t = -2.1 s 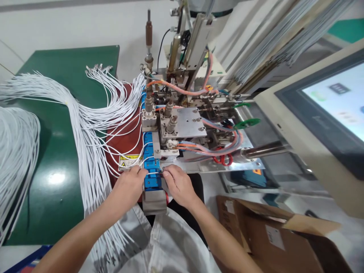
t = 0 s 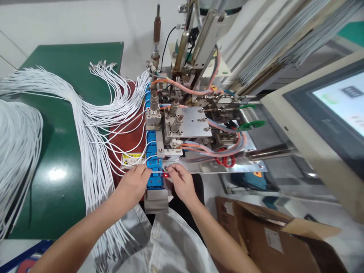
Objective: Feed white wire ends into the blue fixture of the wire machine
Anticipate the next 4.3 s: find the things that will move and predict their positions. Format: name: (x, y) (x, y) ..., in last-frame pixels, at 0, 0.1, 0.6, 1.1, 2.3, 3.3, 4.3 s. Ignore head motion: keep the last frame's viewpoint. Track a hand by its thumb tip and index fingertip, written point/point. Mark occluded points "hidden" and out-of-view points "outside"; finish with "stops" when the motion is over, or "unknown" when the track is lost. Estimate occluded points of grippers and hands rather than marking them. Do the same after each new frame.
white wire: (154, 172) (154, 172) (154, 172) (144, 156) stops
left hand: (144, 178)/(151, 175) (144, 178)/(150, 175) (147, 177)/(151, 174) (128, 204)/(130, 207) (160, 184)/(164, 181) (155, 180)/(157, 179) (157, 180)/(159, 180)
right hand: (169, 168)/(168, 174) (168, 167)/(167, 175) (166, 166)/(169, 178) (187, 172)/(179, 179) (171, 178)/(168, 184) (164, 179)/(162, 181) (165, 177)/(162, 180)

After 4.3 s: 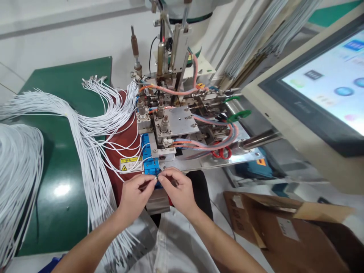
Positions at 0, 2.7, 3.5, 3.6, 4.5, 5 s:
white wire: (156, 178) (140, 165) stops
left hand: (154, 181)/(157, 180) (134, 226)/(129, 232) (86, 155)/(70, 149) (93, 155)/(77, 148) (136, 220)/(136, 213) (140, 219)/(135, 224)
right hand: (161, 176)/(159, 180) (185, 176)/(181, 187) (185, 186)/(179, 192) (187, 185)/(180, 190) (186, 186)/(180, 190) (182, 192)/(176, 198)

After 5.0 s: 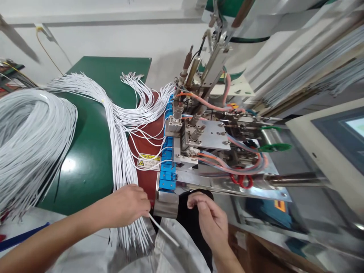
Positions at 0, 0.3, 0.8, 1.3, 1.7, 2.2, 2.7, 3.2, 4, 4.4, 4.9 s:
white wire: hidden hidden hidden hidden hidden (161, 205) (166, 187) (164, 187) (174, 184) (177, 184) (177, 179)
tied bundle of white wires: (116, 136) (116, 136) (118, 144) (116, 134) stops
left hand: (151, 212)/(145, 215) (133, 220)/(128, 226) (123, 228)/(129, 230) (142, 207)/(149, 198) (142, 215)/(140, 207) (156, 196)/(152, 199) (159, 185)/(161, 186) (161, 187)/(165, 186) (171, 183)/(177, 182) (177, 186)/(176, 183) (172, 181)/(175, 180)
right hand: (200, 202)/(191, 205) (152, 223)/(144, 210) (145, 206)/(143, 205) (155, 234)/(156, 236) (174, 221)/(169, 223) (189, 204)/(181, 207) (180, 197)/(177, 189) (187, 196)/(181, 192) (187, 185)/(181, 185) (183, 182)/(181, 188) (188, 178)/(183, 182)

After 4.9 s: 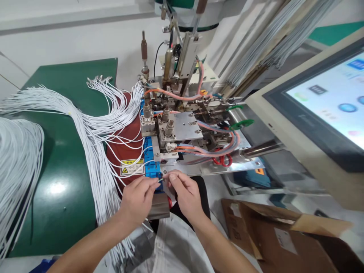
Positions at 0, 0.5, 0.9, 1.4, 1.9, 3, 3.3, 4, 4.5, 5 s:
white wire: (159, 180) (158, 180) (157, 177) (156, 178) (156, 186) (157, 178) (155, 178) (154, 177) (151, 177) (144, 165)
left hand: (155, 184)/(158, 182) (157, 183)/(160, 184) (154, 179)/(156, 182) (154, 180)/(156, 181) (154, 187)/(158, 189) (151, 183)/(155, 180) (147, 179)/(153, 179) (145, 179)/(151, 179) (145, 187)/(151, 180) (142, 208)/(139, 214)
right hand: (169, 177)/(164, 183) (162, 179)/(160, 183) (162, 178)/(159, 178) (160, 179)/(157, 180) (161, 184)/(159, 190) (169, 176)/(166, 180) (167, 176)/(165, 181) (164, 170)/(165, 180) (177, 164)/(171, 171) (187, 169)/(180, 178)

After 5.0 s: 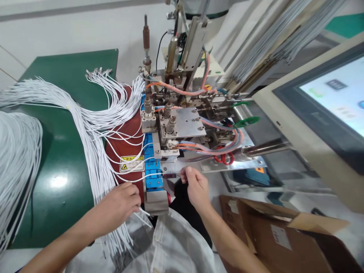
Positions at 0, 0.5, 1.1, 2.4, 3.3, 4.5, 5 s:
white wire: (144, 212) (151, 188) (158, 187) (154, 182) (155, 177) (153, 174) (146, 164)
left hand: (141, 205)/(137, 211) (146, 188)/(150, 186) (161, 189)/(159, 192) (151, 185)/(154, 184) (153, 180)/(156, 173) (145, 175)/(150, 176) (144, 179)/(149, 172)
right hand: (188, 166)/(180, 176) (171, 190)/(166, 183) (165, 186)/(158, 190) (159, 180)/(160, 186) (161, 177)/(159, 181) (164, 167)/(165, 177) (177, 162)/(171, 172)

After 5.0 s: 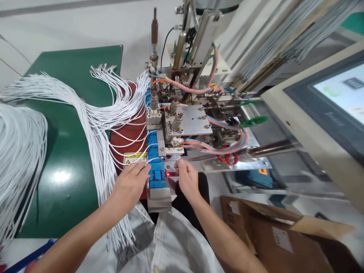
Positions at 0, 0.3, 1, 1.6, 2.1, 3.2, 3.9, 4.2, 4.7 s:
white wire: hidden hidden (169, 183) (166, 180) (166, 179) (163, 179) (162, 179) (159, 171) (157, 170)
left hand: (147, 176)/(152, 169) (134, 210)/(132, 213) (168, 185)/(171, 170) (165, 182)/(168, 184) (164, 181)/(166, 182) (160, 179)/(162, 181) (162, 180)/(161, 169) (152, 173)/(158, 173) (151, 171)/(155, 174)
right hand: (181, 160)/(175, 170) (195, 162)/(187, 174) (176, 180)/(171, 179) (172, 180)/(170, 184) (171, 179)/(169, 182) (169, 179)/(166, 186) (170, 177)/(169, 182) (171, 170)/(169, 174) (169, 169)/(169, 175)

